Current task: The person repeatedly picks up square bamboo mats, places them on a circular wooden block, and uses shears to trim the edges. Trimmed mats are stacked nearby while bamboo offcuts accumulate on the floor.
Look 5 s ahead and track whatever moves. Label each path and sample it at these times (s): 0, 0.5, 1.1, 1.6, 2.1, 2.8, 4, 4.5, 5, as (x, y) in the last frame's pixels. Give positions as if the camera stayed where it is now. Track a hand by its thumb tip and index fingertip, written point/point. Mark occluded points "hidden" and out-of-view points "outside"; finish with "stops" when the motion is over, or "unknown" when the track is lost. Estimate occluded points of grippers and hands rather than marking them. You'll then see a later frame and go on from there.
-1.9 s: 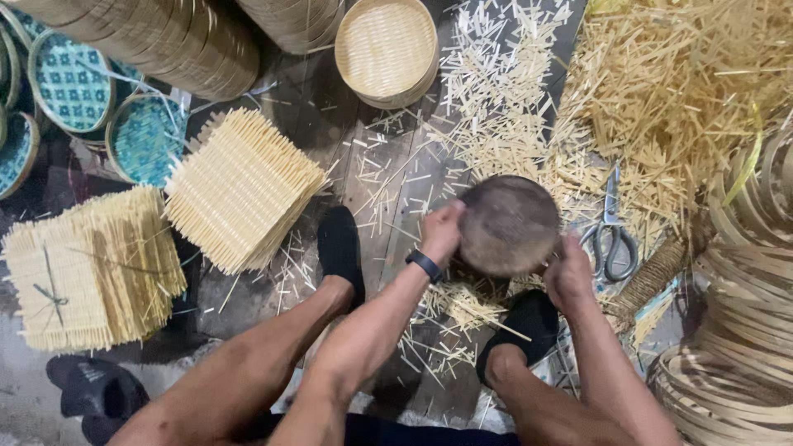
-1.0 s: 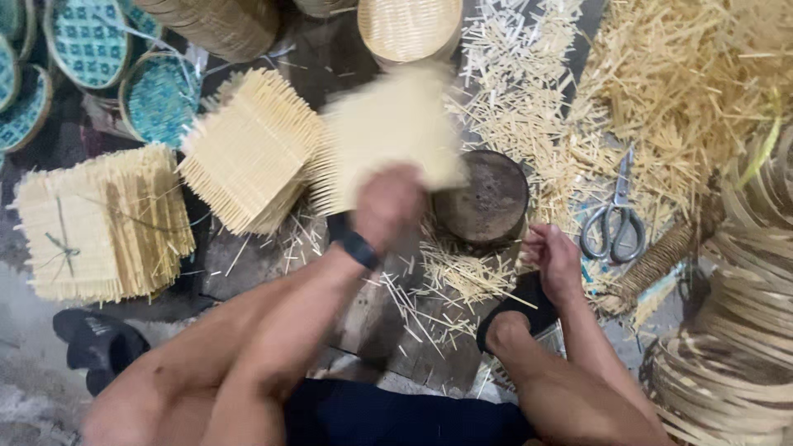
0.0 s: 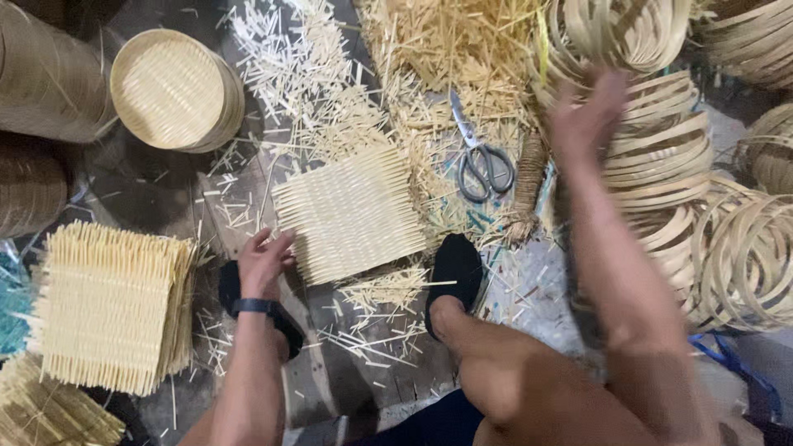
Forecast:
thin bamboo hoop: hidden (693, 24) (686, 184) (427, 282) (404, 317) (358, 282) (344, 213) (357, 221) (347, 221)
left hand: (290, 236)/(271, 232) (259, 223)/(237, 213) (344, 232)/(337, 211) (370, 224)/(390, 220) (303, 208)/(337, 263) (277, 229)/(279, 262) (303, 230)/(293, 223) (315, 229)/(308, 224) (305, 231)/(296, 227)
right hand: (562, 85)/(583, 74) (625, 84)/(619, 93) (657, 190)/(636, 185) (386, 253)/(383, 229) (335, 270)/(323, 256) (399, 209)/(444, 239) (386, 195)/(392, 186) stops

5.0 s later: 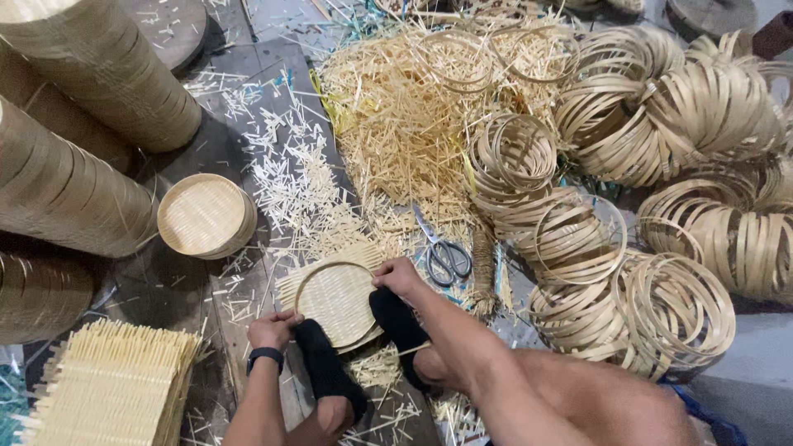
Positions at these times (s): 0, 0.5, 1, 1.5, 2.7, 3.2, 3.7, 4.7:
round dark wooden block: hidden hidden hidden hidden (337, 287) (351, 292) (358, 300) (364, 297)
thin bamboo hoop: (337, 304) (344, 299) (343, 300) (330, 301) (337, 289) (351, 293) (359, 301) (364, 298)
large metal shears: (439, 248) (439, 248) (439, 248) (439, 248) (439, 248) (443, 278) (408, 279) (402, 272)
left hand: (300, 316)/(291, 315) (318, 267)/(318, 262) (319, 267)/(319, 263) (306, 265)/(308, 263) (345, 321)/(326, 299) (369, 311)/(338, 275) (375, 324)/(358, 284) (377, 326)/(363, 280)
right hand: (374, 278)/(376, 274) (337, 353)/(322, 307) (329, 347)/(324, 307) (317, 267)/(325, 262) (450, 283)/(462, 264) (430, 290)/(436, 295) (417, 283)/(427, 270) (417, 282)/(424, 260)

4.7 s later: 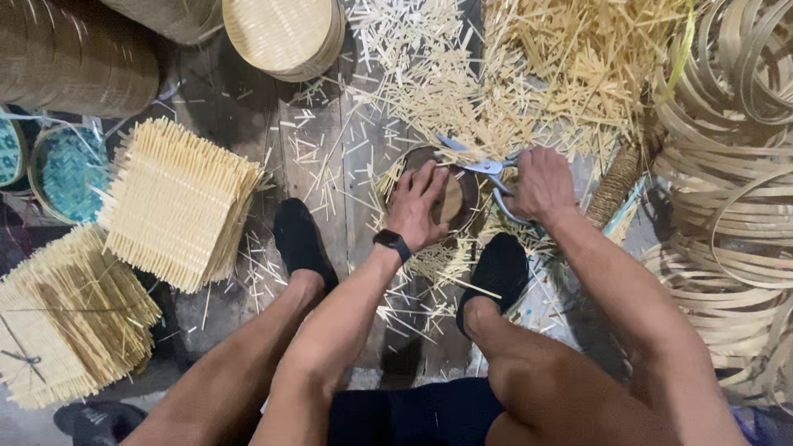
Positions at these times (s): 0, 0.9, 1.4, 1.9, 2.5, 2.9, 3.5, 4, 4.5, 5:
round dark wooden block: (439, 191) (432, 194) (429, 197) (435, 198) (425, 197) (436, 195) (448, 208) (445, 203) (441, 186) (468, 201)
thin bamboo hoop: (439, 192) (431, 194) (428, 197) (434, 198) (424, 197) (435, 196) (446, 210) (444, 204) (440, 187) (463, 179)
large metal shears: (498, 171) (510, 174) (506, 175) (495, 169) (507, 179) (563, 163) (549, 137) stops
left hand: (442, 228)/(444, 171) (437, 231)/(430, 170) (448, 225)/(418, 167) (444, 232)/(438, 171) (438, 217)/(435, 166) (427, 157)/(413, 149) (439, 157)/(436, 154) (402, 190)/(394, 185) (414, 216)/(417, 217) (438, 198)/(435, 174)
right hand: (513, 192)/(536, 166) (509, 191)/(539, 180) (507, 191)/(534, 168) (511, 191)/(531, 162) (524, 194)/(536, 189) (549, 200)/(589, 179) (485, 202)/(494, 198) (486, 213)/(487, 218) (471, 215)/(476, 220) (453, 211)/(480, 187)

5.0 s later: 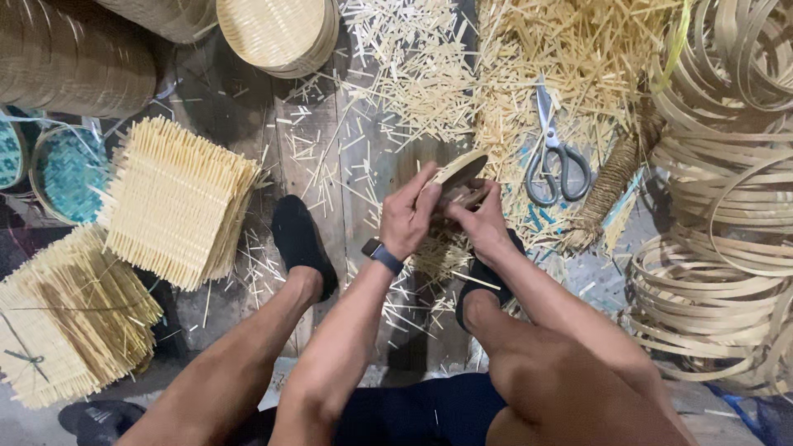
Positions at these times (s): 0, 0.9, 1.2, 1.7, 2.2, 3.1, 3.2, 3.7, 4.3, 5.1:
round dark wooden block: (461, 192) (532, 167) (542, 178) (533, 175) (528, 170) (411, 176) (411, 176) (411, 176) hidden hidden
woven bamboo mat: (456, 171) (410, 183) (409, 172) outside (270, 12) stops
thin bamboo hoop: (456, 171) (410, 183) (409, 172) outside (270, 12) stops
woven bamboo mat: (174, 202) (174, 202) (174, 202) (174, 202) (174, 202) (169, 198) (165, 201) (172, 193) (415, 181) (417, 178)
woven bamboo mat: hidden hidden hidden hidden hidden hidden hidden (166, 209) (205, 186) (205, 186)
left hand: (430, 189)/(427, 165) (370, 155)/(363, 148) (425, 223)/(435, 203) (283, 54)/(288, 40) (303, 55)/(290, 32) (226, 228)/(198, 218) (211, 227)/(194, 217) (223, 191)/(208, 179) (427, 233)/(436, 224) (357, 173)/(320, 160)
right hand: (446, 203)/(474, 179) (529, 179)/(570, 150) (522, 196)/(559, 145) (516, 193)/(551, 144) (519, 179)/(557, 133) (460, 198)/(455, 211) (464, 200)/(459, 211) (474, 199)/(467, 208) (459, 181)/(462, 168) (557, 171)/(589, 152)

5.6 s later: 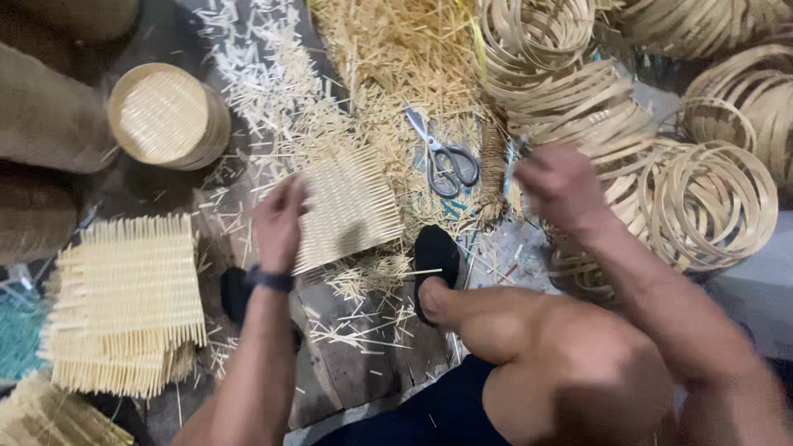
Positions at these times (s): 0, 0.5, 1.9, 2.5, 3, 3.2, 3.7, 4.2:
woven bamboo mat: (337, 208) (337, 208) (337, 208) (337, 208) (337, 208) (337, 208) (337, 208) (351, 195)
thin bamboo hoop: hidden (378, 230) (325, 200) (341, 206) (343, 205) (346, 208) (347, 212) (353, 203)
left hand: (299, 186)/(297, 177) (291, 187)/(315, 203) (261, 197)/(264, 205) (299, 220)/(292, 217) (305, 222)/(301, 223) (308, 228)/(300, 226) (313, 229)/(305, 227) (318, 172)/(318, 168)
right hand: (527, 184)/(524, 179) (381, 137)/(398, 166) (367, 175)/(371, 168) (378, 182)/(381, 173) (378, 176)/(380, 171) (379, 181)/(381, 174) (374, 188)/(378, 174) (349, 241)/(327, 213)

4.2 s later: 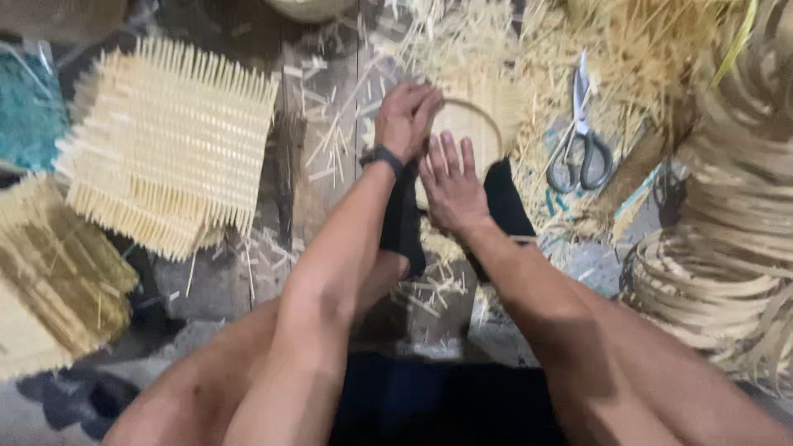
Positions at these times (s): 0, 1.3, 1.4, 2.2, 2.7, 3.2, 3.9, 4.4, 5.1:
round dark wooden block: hidden (447, 154) (437, 155) (456, 152) (462, 160) (459, 160) (454, 164) stops
large metal shears: (580, 136) (580, 136) (580, 139) (539, 156) (533, 139) (543, 141) (528, 142) (536, 143) (540, 137)
thin bamboo hoop: (454, 151) (446, 161) (438, 160) (456, 153) (462, 161) (459, 162) (454, 164) stops
left hand: (433, 94)/(434, 88) (428, 212)/(443, 201) (424, 209)/(428, 188) (477, 179)/(439, 124) (455, 199)/(467, 131) (460, 193)/(462, 127) (470, 199)/(456, 130) (458, 203)/(462, 134) (467, 201)/(461, 132)
right hand: (425, 190)/(419, 149) (571, 187)/(581, 180) (559, 176)/(589, 151) (526, 176)/(555, 150) (538, 155)/(565, 139) (531, 165)/(565, 146) (527, 159)/(552, 146) (532, 164)/(554, 140) (537, 154)/(560, 148)

